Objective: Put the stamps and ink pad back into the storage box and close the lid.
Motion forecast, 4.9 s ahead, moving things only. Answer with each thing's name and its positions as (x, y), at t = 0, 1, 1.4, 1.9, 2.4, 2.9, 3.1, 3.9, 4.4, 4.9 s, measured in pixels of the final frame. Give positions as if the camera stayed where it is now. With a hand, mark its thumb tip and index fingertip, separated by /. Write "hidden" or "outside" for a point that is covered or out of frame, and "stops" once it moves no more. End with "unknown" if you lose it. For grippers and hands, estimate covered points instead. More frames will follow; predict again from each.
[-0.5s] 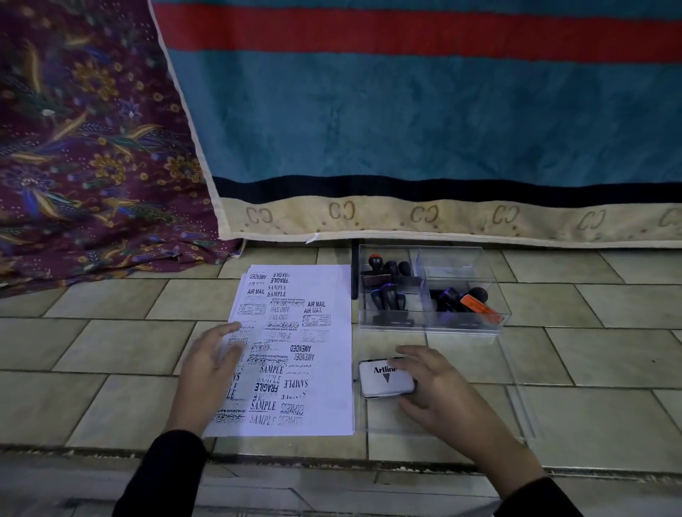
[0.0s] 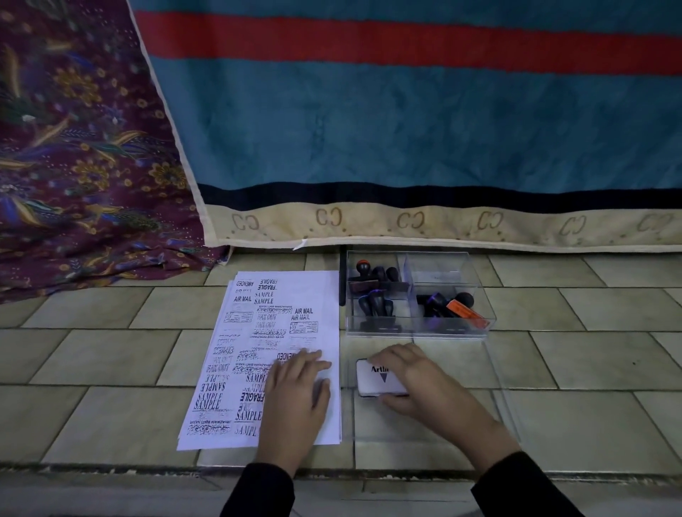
white Artline ink pad: (383, 376) (432, 275) (430, 276) (435, 279) stops
clear plastic box lid: (428, 390) (428, 390) (428, 390) (428, 390) (425, 391) (432, 343) (419, 288) (416, 282) (418, 286) (418, 288)
left hand: (323, 380)/(329, 368) (324, 379)/(331, 368) (325, 378)/(330, 364) (329, 359)/(330, 353) (341, 372)/(337, 371) (349, 348)/(348, 326) (340, 294)/(339, 278) (351, 287)/(344, 278) (356, 290)/(350, 291) (355, 295)/(351, 291)
right hand: (377, 393)/(364, 352) (431, 285)/(431, 271) (433, 288)/(430, 273) (455, 261)/(449, 257) (497, 390)/(505, 382) (511, 341)/(505, 334) (498, 290)/(491, 283) (479, 280)/(477, 273) (491, 280)/(483, 275) (485, 289)/(477, 287)

